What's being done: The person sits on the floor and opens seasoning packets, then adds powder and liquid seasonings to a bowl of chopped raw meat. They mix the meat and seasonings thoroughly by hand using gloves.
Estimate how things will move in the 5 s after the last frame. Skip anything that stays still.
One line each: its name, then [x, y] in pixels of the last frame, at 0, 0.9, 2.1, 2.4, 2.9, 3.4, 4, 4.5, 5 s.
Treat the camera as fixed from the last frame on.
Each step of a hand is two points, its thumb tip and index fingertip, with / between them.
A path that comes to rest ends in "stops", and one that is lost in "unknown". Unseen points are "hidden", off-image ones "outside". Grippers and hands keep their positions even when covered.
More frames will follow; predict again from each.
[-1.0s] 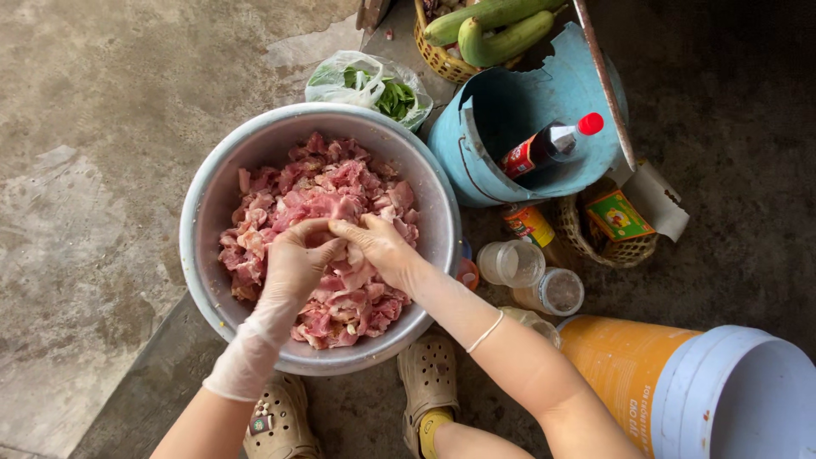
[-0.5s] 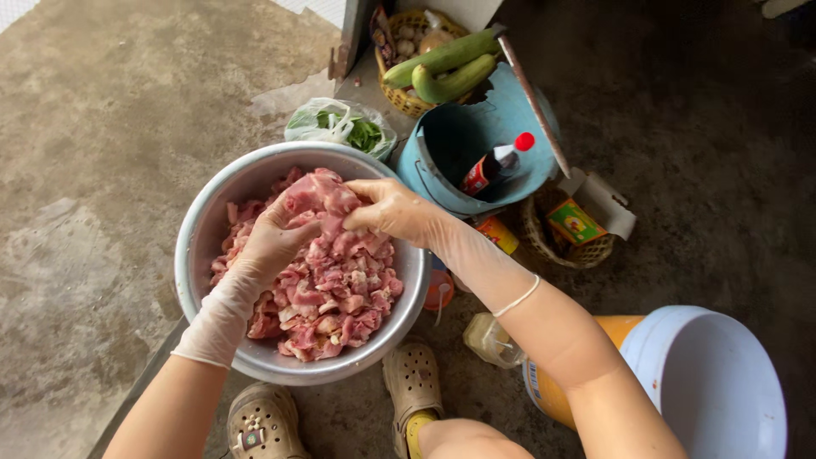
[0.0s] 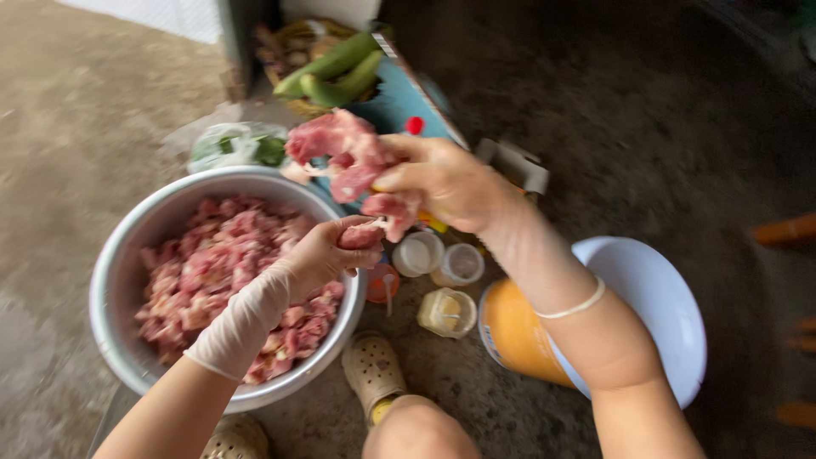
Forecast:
pile of chopped raw meat: [229, 283] [229, 283] [241, 281] [250, 293] [243, 279] [261, 283] [238, 275] [241, 269] [251, 274]
handful of raw meat pieces: [354, 163] [567, 311] hidden hidden hidden hidden hidden hidden hidden
left hand: [375, 262]/[378, 227] [368, 200]/[370, 193] [233, 303]/[232, 302] [211, 316]/[179, 310] [241, 282]/[213, 263] [204, 290]/[193, 302] [217, 259]/[226, 260] [212, 245]/[210, 239] [209, 303]/[190, 316]
right hand: [385, 179]/[361, 165] [599, 270]/[594, 266] [289, 264]/[288, 263] [199, 250]/[209, 222] [257, 277]/[241, 278] [293, 222]/[303, 209] [246, 272]/[243, 251] [262, 238]/[269, 227] [303, 260]/[316, 259]

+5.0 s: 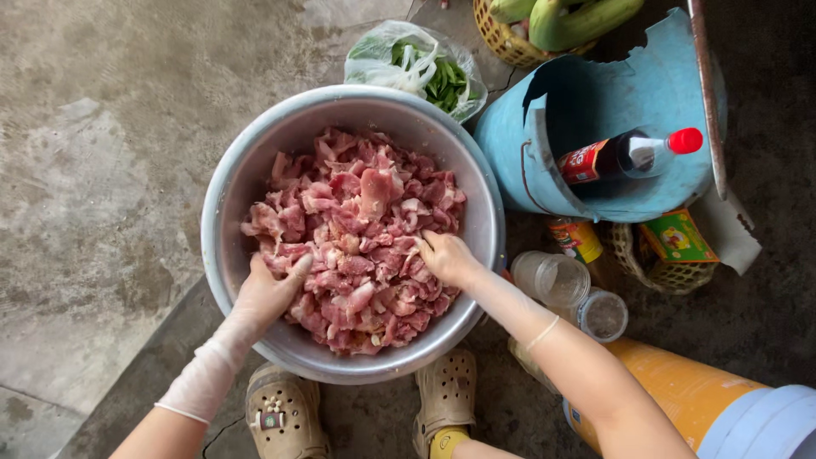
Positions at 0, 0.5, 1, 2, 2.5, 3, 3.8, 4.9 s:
pile of chopped raw meat: [356, 240] [358, 252] [350, 246] [351, 244] [348, 237] [348, 239] [343, 243] [342, 230]
left hand: [306, 258]/[275, 251] [360, 239]/[356, 224] [358, 247]/[342, 222] [314, 278]/[305, 270] [341, 267]/[334, 247] [322, 236]/[325, 237] [327, 257]/[328, 275] [331, 249]/[313, 218]
right hand: [411, 243]/[419, 241] [377, 233]/[363, 227] [379, 275]/[378, 203] [358, 293]/[361, 271] [393, 267]/[380, 241] [393, 203]/[415, 196] [381, 251]/[369, 247] [379, 255]/[387, 251]

